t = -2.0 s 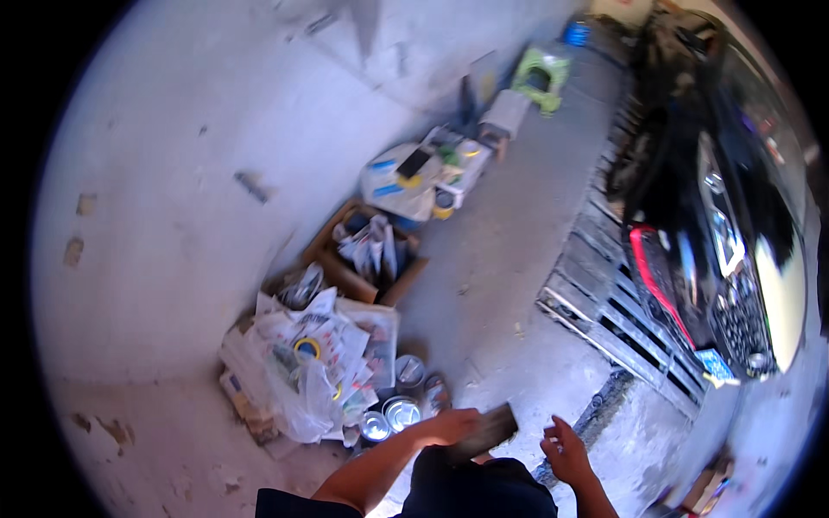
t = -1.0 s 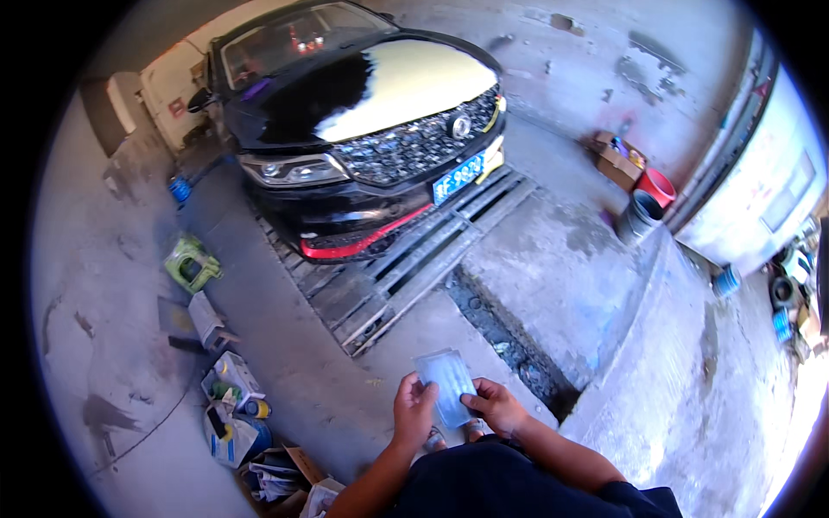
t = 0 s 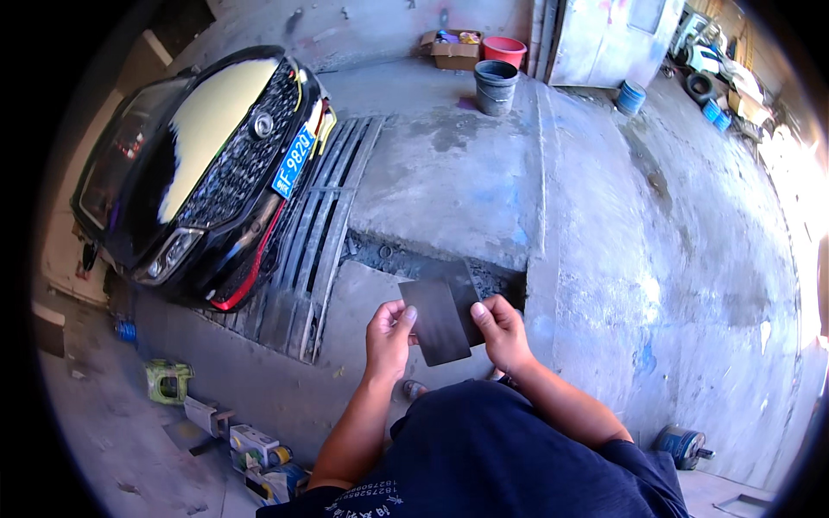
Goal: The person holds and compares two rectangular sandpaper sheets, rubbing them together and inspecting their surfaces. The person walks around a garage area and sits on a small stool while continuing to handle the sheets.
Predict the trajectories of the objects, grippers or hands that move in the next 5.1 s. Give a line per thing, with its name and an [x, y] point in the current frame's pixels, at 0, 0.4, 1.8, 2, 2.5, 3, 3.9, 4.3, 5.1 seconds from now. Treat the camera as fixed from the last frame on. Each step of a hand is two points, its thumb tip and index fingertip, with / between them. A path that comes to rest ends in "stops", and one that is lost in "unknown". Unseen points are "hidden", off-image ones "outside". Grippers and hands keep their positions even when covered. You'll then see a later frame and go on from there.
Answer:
thin grey rectangular sheet: [435, 321] [474, 296] [503, 282] [524, 289] [500, 281] [498, 276] [510, 268] [514, 268] [519, 254]
thin grey rectangular sheet: [464, 299] [547, 300] [584, 297] [561, 347] [550, 335] [546, 326] [533, 339] stops
left hand: [409, 308]/[407, 304] [461, 282]/[455, 265] [500, 274]/[493, 251] [525, 280]/[524, 261] [502, 277]/[492, 260] [493, 269]/[488, 241] [505, 278]/[490, 238] [506, 278]/[502, 241] [511, 269]/[505, 228]
right hand: [475, 308]/[476, 317] [559, 315]/[554, 275] [596, 296]/[572, 286] [569, 342]/[552, 342] [558, 327]/[550, 325] [552, 329]/[556, 280] [537, 321]/[517, 300] [539, 323]/[517, 307] [544, 319]/[524, 299]

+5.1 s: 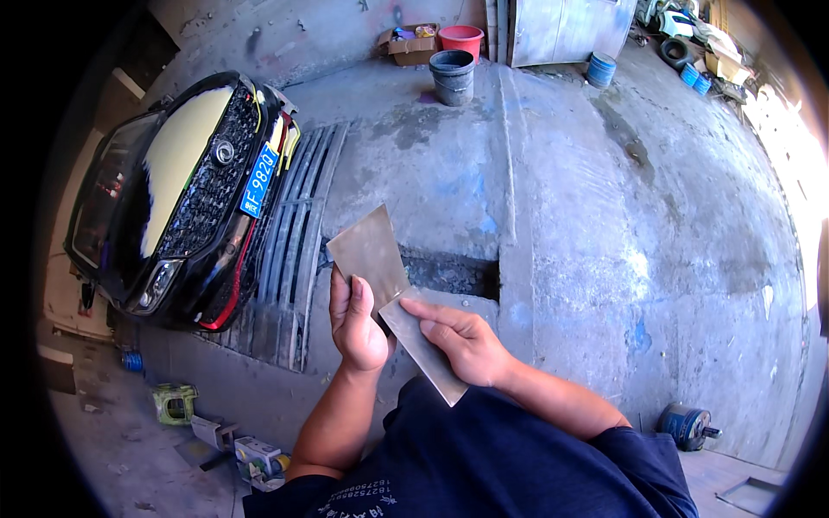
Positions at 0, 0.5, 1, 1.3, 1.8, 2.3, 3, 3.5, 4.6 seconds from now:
thin grey rectangular sheet: [370, 262] [381, 259] [387, 254] [391, 258] [400, 275] [395, 263] [391, 284] [408, 287] [444, 301]
thin grey rectangular sheet: [425, 346] [435, 313] [430, 336] [431, 331] [440, 278] [432, 324] [441, 296] [477, 257] [485, 293]
left hand: [357, 280]/[357, 238] [369, 273]/[375, 231] [371, 263]/[380, 227] [376, 263]/[386, 231] [387, 270]/[394, 240] [383, 269]/[391, 244] [386, 277]/[377, 259] [404, 280]/[399, 261] [438, 295]/[438, 277]
right hand: [427, 323]/[406, 303] [438, 293]/[418, 273] [435, 318]/[414, 295] [436, 319]/[418, 294] [446, 270]/[429, 243] [441, 311]/[423, 290] [462, 310]/[444, 295] [487, 262]/[495, 248] [480, 260]/[481, 271]

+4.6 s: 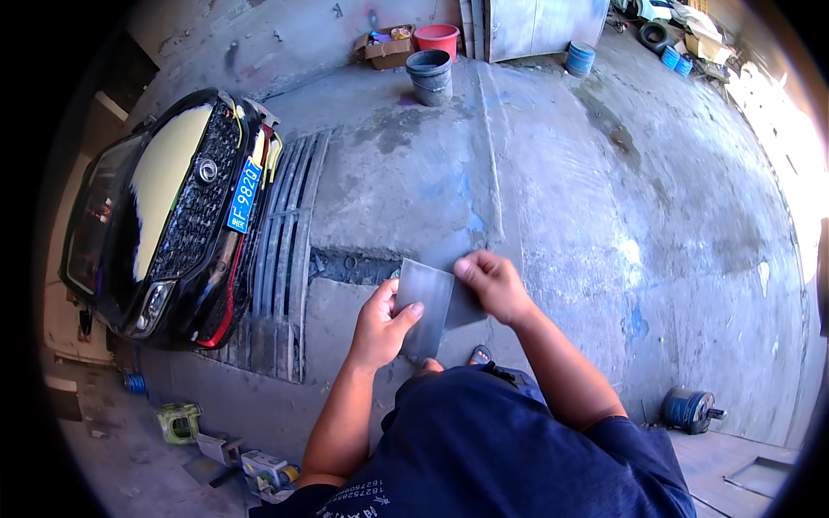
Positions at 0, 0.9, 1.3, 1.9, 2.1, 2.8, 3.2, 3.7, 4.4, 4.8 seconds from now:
thin grey rectangular sheet: [424, 308] [378, 278] [396, 282] [394, 280] [396, 281] [387, 265] [399, 250] [417, 229] [407, 147] [450, 106]
thin grey rectangular sheet: [465, 298] [441, 349] [419, 368] [418, 355] [417, 361] [412, 345] [417, 324] [432, 295] [462, 201] [464, 183]
left hand: [417, 303]/[416, 285] [339, 268]/[381, 244] [376, 267]/[415, 277] [375, 267]/[406, 275] [377, 265]/[410, 278] [368, 252]/[398, 261] [378, 247]/[408, 257] [398, 222]/[427, 229] [399, 141]/[419, 129] [448, 112]/[451, 100]
right hand: [457, 265]/[460, 275] [446, 341]/[423, 320] [414, 351]/[395, 341] [413, 328]/[394, 321] [412, 334]/[393, 325] [408, 315]/[389, 305] [415, 297]/[396, 286] [435, 257]/[416, 247] [468, 181]/[460, 173] [474, 165]/[469, 153]

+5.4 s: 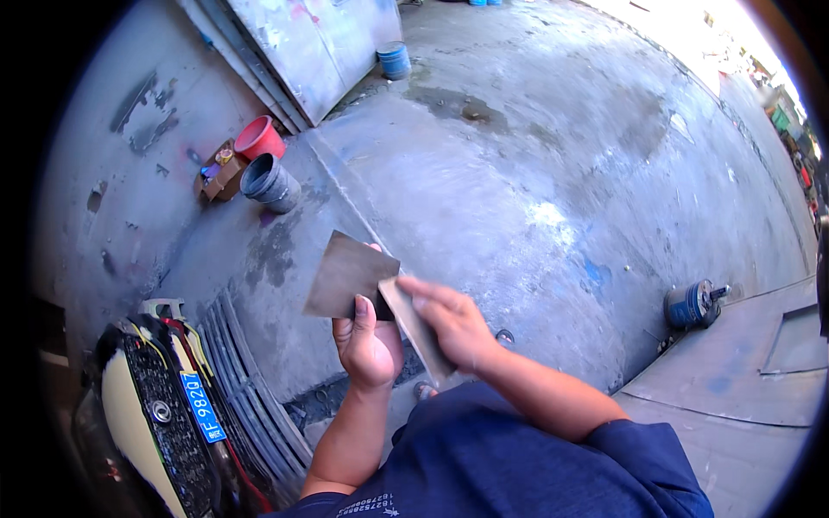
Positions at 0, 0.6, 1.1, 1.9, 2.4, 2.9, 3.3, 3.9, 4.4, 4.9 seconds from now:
thin grey rectangular sheet: [352, 278] [474, 194] [442, 172] [500, 144] [510, 157] [510, 171] [498, 180] [494, 164] [532, 138] [536, 102]
thin grey rectangular sheet: [417, 329] [514, 237] [521, 179] [555, 151] [551, 167] [546, 181] [554, 167] [551, 170] [567, 159] [544, 149]
left hand: [360, 295]/[350, 252] [480, 211]/[483, 183] [439, 172]/[442, 164] [500, 143]/[501, 137] [511, 130]/[513, 150] [519, 146]/[518, 153] [510, 156]/[507, 162] [503, 140]/[506, 149] [525, 132]/[519, 119] [529, 103]/[523, 103]
right hand: [417, 302]/[397, 285] [520, 213]/[504, 199] [529, 175]/[539, 147] [557, 147]/[562, 148] [556, 161]/[554, 164] [541, 164]/[542, 171] [555, 152]/[554, 162] [556, 163]/[552, 163] [572, 154]/[571, 137] [544, 138]/[531, 125]

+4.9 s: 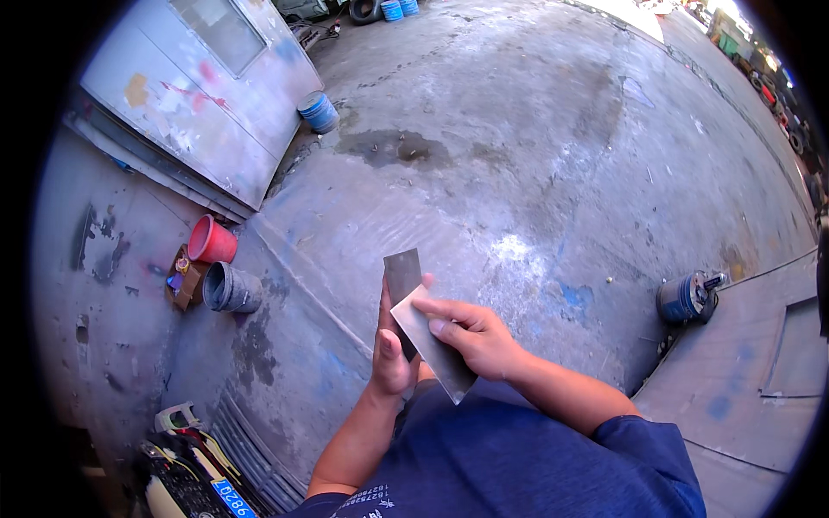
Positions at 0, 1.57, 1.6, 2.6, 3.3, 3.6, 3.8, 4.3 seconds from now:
thin grey rectangular sheet: [404, 287] [389, 308] [387, 306] [394, 317] [400, 328] [401, 328] [399, 324] [391, 323]
thin grey rectangular sheet: [434, 343] [427, 321] [425, 327] [440, 286] [427, 299] [420, 299] [414, 304] [400, 305]
left hand: [378, 340]/[397, 268] [376, 317]/[382, 272] [377, 316]/[382, 271] [383, 318]/[374, 279] [389, 318]/[392, 289] stops
right hand: [432, 326]/[413, 305] [425, 307]/[406, 292] [426, 306]/[407, 290] [445, 268]/[428, 252] [425, 289]/[436, 279] [421, 290]/[432, 283] [420, 294]/[431, 289] [407, 313]/[418, 307]

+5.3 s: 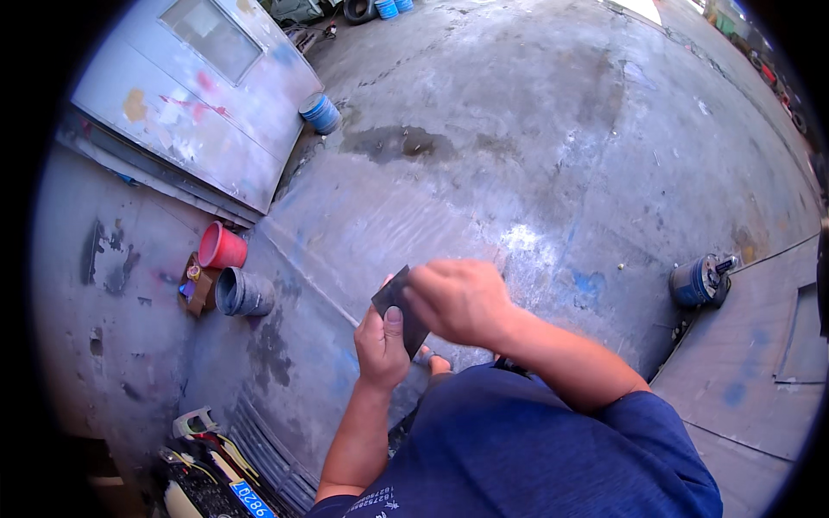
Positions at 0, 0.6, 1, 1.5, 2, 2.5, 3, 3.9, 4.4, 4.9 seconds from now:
thin grey rectangular sheet: [400, 317] [395, 316] [403, 322] [408, 330] [408, 333] [384, 300] [377, 291] [371, 294] [375, 288] [366, 282]
thin grey rectangular sheet: [408, 293] [403, 296] [417, 287] [416, 286] [421, 289] [429, 334] [408, 347] [402, 356] [402, 353] [397, 338]
left hand: [394, 307]/[393, 279] [390, 310]/[391, 282] [391, 313]/[395, 286] [397, 313]/[407, 297] [392, 312]/[409, 304] [358, 317]/[395, 278] [375, 364]/[360, 282] [378, 364]/[357, 275] [378, 362]/[357, 276] [379, 351]/[368, 282]
right hand: [415, 290]/[431, 290] [407, 309]/[426, 307] [423, 274]/[436, 275] [422, 273]/[439, 272] [424, 276]/[441, 274] [431, 314]/[415, 295] [404, 319]/[383, 301] [390, 333]/[365, 317] [394, 327]/[369, 308] [395, 312]/[374, 295]

